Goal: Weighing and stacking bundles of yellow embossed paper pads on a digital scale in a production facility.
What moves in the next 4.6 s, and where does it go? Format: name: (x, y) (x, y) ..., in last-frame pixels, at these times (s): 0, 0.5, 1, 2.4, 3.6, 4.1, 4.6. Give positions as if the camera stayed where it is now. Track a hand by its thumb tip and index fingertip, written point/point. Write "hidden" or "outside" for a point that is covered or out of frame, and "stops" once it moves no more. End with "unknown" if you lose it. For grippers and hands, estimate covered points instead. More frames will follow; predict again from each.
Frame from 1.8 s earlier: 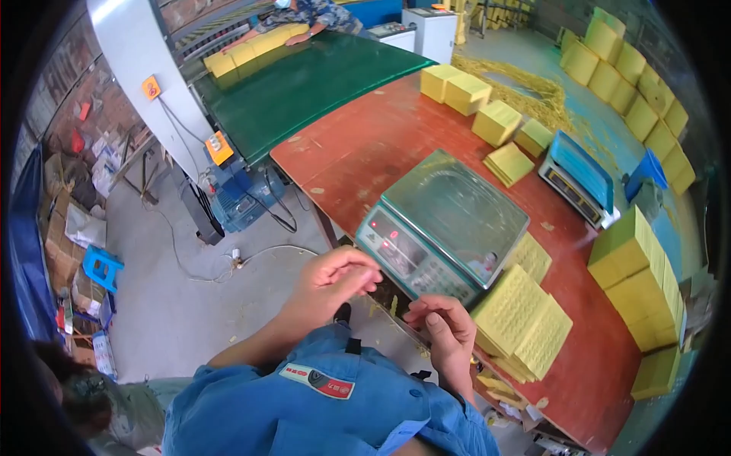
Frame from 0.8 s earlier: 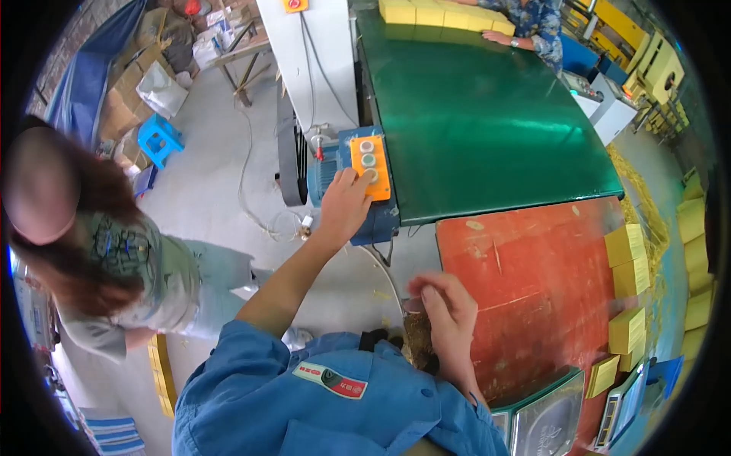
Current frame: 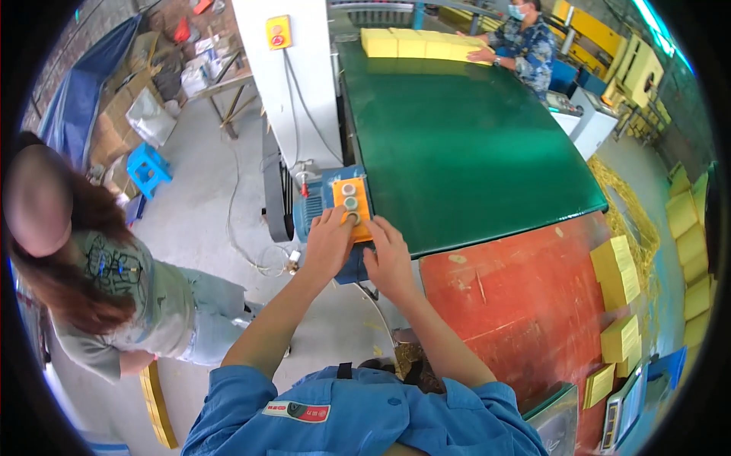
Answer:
left hand: (349, 237)/(354, 221) (351, 232)/(356, 213) (349, 230)/(355, 213) (353, 232)/(357, 213) (348, 230)/(351, 210) (345, 221)/(348, 207) (342, 214)/(346, 203)
right hand: (369, 252)/(370, 222) (362, 243)/(361, 215) (358, 249)/(360, 224) (351, 301)/(352, 301) (374, 333)/(374, 331) (399, 375)/(399, 372) (395, 402)/(395, 399)

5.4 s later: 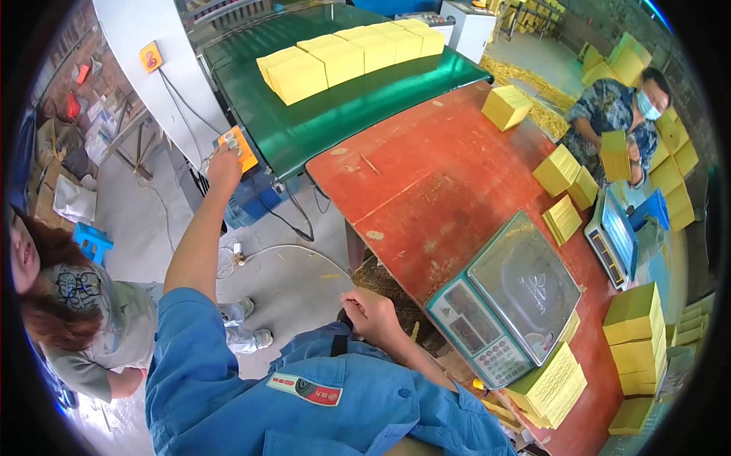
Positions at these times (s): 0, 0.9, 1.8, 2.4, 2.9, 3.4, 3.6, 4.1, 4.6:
yellow embossed paper bundle: (298, 79) (298, 79) (298, 79) (298, 79) (350, 121) (373, 194) (376, 212) (496, 294) (572, 289)
left hand: (237, 162)/(238, 154) (237, 166)/(236, 157) (238, 177)/(235, 163) (257, 144)/(255, 127) (374, 143)/(375, 118) (365, 217)/(381, 181) (348, 210)/(358, 181) (432, 268)/(445, 247) (549, 266)/(561, 271)
right hand: (346, 302)/(347, 299) (394, 249)/(402, 233) (241, 157)/(233, 114) (332, 214)/(324, 204) (337, 246)/(329, 242) (365, 250)/(356, 236) (367, 263)/(358, 247) (474, 351)/(473, 327) (562, 313)/(592, 292)

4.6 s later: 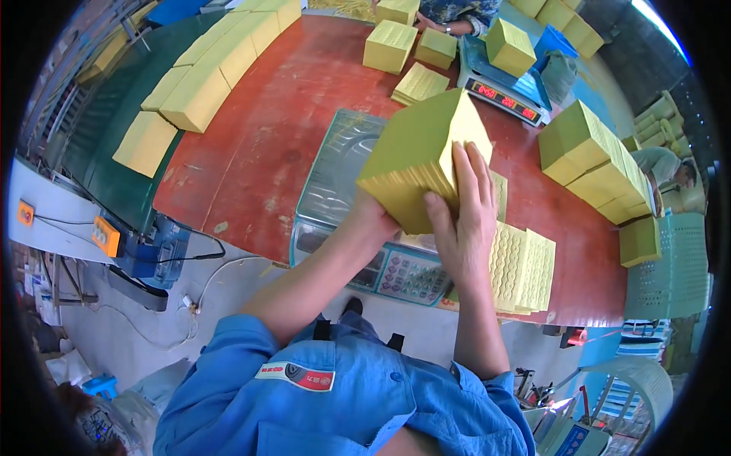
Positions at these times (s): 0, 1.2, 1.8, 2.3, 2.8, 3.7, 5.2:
yellow embossed paper bundle: (425, 160) (403, 185) stops
yellow embossed paper bundle: (195, 100) (195, 91) (214, 145) (259, 239) (245, 264) (419, 111) (430, 120)
left hand: (394, 147)/(421, 144) (187, 96)/(180, 86) (200, 158)/(192, 133) (229, 238)/(233, 209) (217, 271)/(225, 250) (397, 71)/(407, 84) (336, 145)/(380, 125)
right hand: (432, 195)/(462, 147) (195, 90)/(198, 73) (221, 142)/(219, 120) (297, 289)/(295, 280) (288, 290)/(285, 270) (465, 156)/(446, 131) (486, 186)/(467, 160)

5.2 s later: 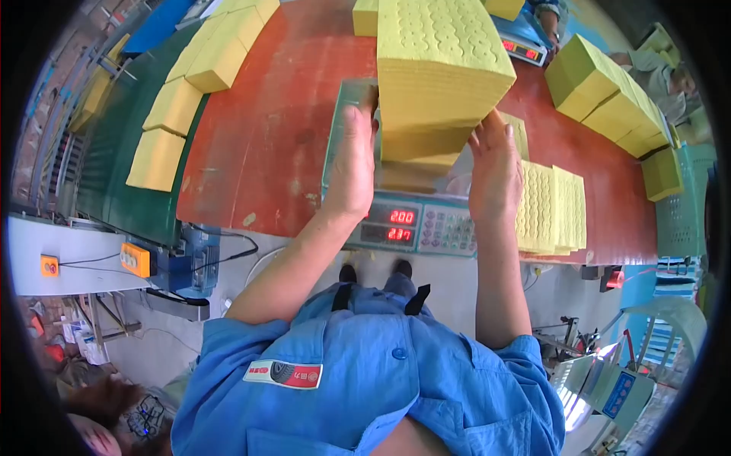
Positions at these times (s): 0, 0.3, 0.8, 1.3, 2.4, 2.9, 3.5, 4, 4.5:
thin bunch of yellow embossed sheets: hidden hidden hidden hidden (442, 14) (565, 176) (591, 207) (579, 202) (579, 202)
left hand: (349, 105)/(388, 82) (330, 128)/(370, 101) (330, 148)/(377, 119) (362, 126)/(356, 83) (433, 52)/(435, 51) (507, 248)/(519, 240) (560, 251)/(570, 240) (557, 272)/(558, 258) (451, 195)/(464, 180)
right hand: (507, 125)/(482, 103) (522, 161)/(499, 132) (515, 188)/(490, 158) (512, 183)/(484, 157) (489, 180)/(463, 161) (563, 237)/(551, 196) (584, 241)/(581, 221) (586, 231)/(593, 213) (505, 183)/(510, 160)

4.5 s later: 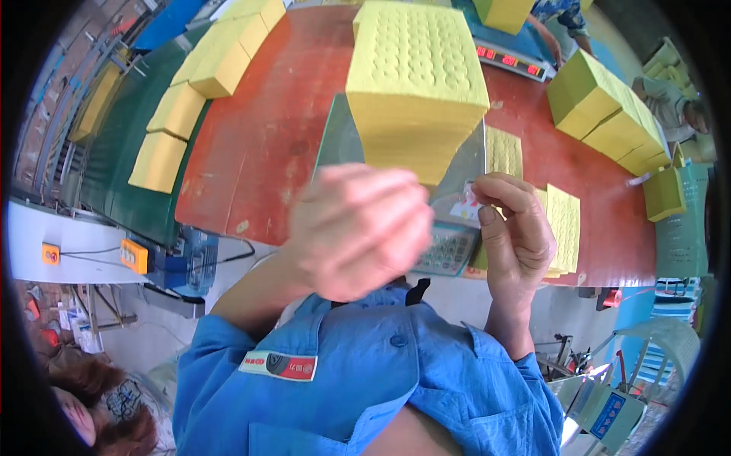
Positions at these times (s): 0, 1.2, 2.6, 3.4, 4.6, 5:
yellow embossed paper bundle: (409, 157) (410, 195) hidden hidden (646, 212) (648, 212)
yellow embossed paper bundle: (416, 78) (431, 115) (418, 175) (658, 248) (663, 191) (666, 193)
left hand: (416, 226)/(426, 213) (429, 68)/(430, 40) (386, 166)/(415, 155) (667, 245)/(661, 234) (665, 194)/(655, 184) (667, 190)/(653, 182)
right hand: (482, 210)/(487, 187) (493, 140)/(477, 126) (443, 249)/(419, 237) (630, 275)/(624, 260) (649, 225)/(647, 220) (642, 218)/(649, 220)

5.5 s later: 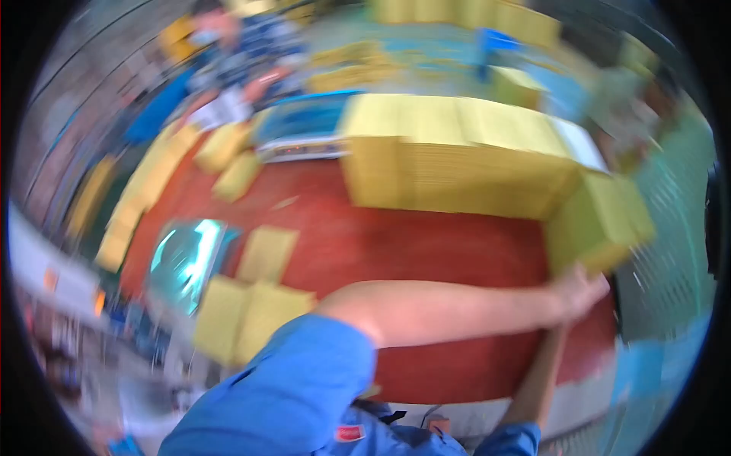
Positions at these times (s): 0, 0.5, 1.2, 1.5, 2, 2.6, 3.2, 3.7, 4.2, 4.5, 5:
yellow embossed paper bundle: (145, 187) (145, 187) (145, 187) (145, 187) (159, 189) (141, 240) (149, 297) (124, 271) (153, 250) stops
left hand: (603, 283)/(591, 287) (224, 360)/(223, 352) (100, 280)/(102, 275) (121, 213)/(123, 210) (151, 184)/(150, 178) (137, 246)/(133, 232) (136, 304)/(131, 286) (125, 286)/(136, 279) (153, 279)/(167, 280) (120, 279)/(130, 277) (129, 204)/(129, 196)
right hand: (550, 284)/(555, 274) (256, 350)/(260, 333) (103, 263)/(100, 256) (132, 212)/(132, 206) (155, 180)/(158, 170) (141, 241)/(141, 226) (165, 332)/(171, 325) (114, 307)/(119, 288) (149, 274)/(143, 254) (122, 280)/(116, 263) (136, 196)/(136, 188)

